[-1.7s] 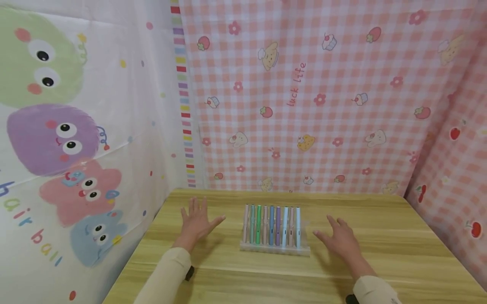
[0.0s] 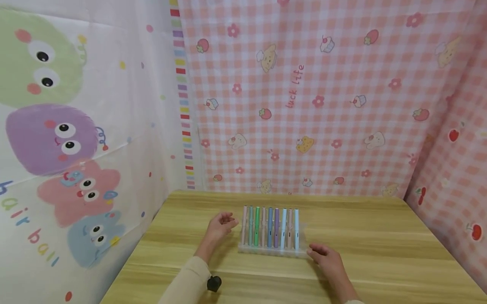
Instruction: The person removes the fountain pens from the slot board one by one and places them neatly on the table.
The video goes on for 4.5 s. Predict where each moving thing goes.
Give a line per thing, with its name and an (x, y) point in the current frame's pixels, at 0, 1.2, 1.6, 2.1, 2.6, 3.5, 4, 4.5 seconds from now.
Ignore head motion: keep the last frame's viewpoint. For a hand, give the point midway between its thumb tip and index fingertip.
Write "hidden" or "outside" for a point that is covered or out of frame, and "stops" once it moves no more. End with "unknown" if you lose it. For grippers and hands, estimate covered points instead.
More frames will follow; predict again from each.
pale pink fountain pen: (244, 225) (244, 225) (245, 226) (244, 224) (231, 211) (227, 227) (227, 232) (227, 235)
left hand: (235, 215) (244, 227) (243, 227) (243, 224) (232, 213) (228, 227) (228, 231) (228, 234)

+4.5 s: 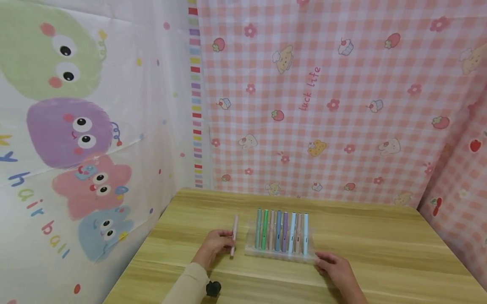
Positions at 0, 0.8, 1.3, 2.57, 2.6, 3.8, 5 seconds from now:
pale pink fountain pen: (234, 236) (236, 239) (238, 242) stops
teal fountain pen: (258, 230) (258, 230) (258, 230) (258, 230) (258, 230) (259, 229) (233, 217)
left hand: (235, 235) (236, 237) (236, 238) (252, 229) (252, 229) (258, 230) (234, 214)

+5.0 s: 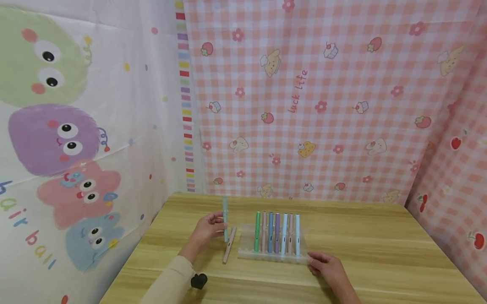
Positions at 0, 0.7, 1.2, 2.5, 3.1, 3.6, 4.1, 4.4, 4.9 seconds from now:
teal fountain pen: (225, 220) (220, 235) (220, 241) stops
left hand: (227, 217) (222, 230) (223, 235) (222, 237) (225, 228) (235, 226) (244, 228) (251, 232) (255, 232)

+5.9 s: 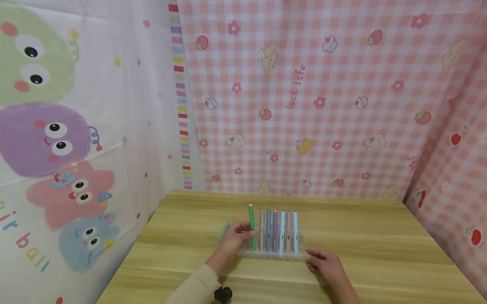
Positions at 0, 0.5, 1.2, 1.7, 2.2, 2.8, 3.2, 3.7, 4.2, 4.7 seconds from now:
green fountain pen: (252, 226) (237, 213) (218, 219) (213, 225) (213, 232) (211, 239) (212, 239) (213, 241) stops
left hand: (252, 226) (238, 212) (219, 217) (215, 221) (215, 228) (214, 233) (214, 234) (216, 235) (216, 234) (219, 226)

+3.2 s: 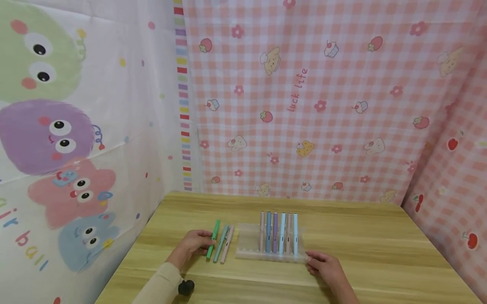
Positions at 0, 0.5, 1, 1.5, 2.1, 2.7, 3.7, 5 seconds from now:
left hand: (214, 235) (216, 236) (216, 236) (219, 227) (228, 225) (239, 228) (255, 232) (261, 232)

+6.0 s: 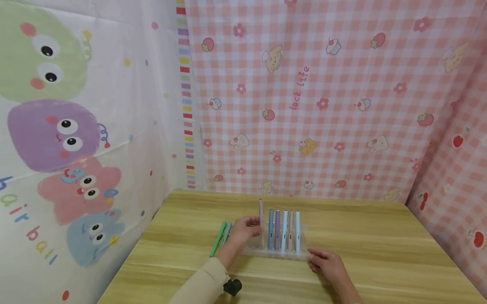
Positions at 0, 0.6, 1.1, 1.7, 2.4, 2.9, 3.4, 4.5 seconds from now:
pale pink fountain pen: (262, 222) (242, 212) (230, 214) (214, 219) (209, 232) (209, 236) (210, 238) (213, 244)
left hand: (261, 221) (242, 210) (231, 210) (214, 216) (211, 228) stops

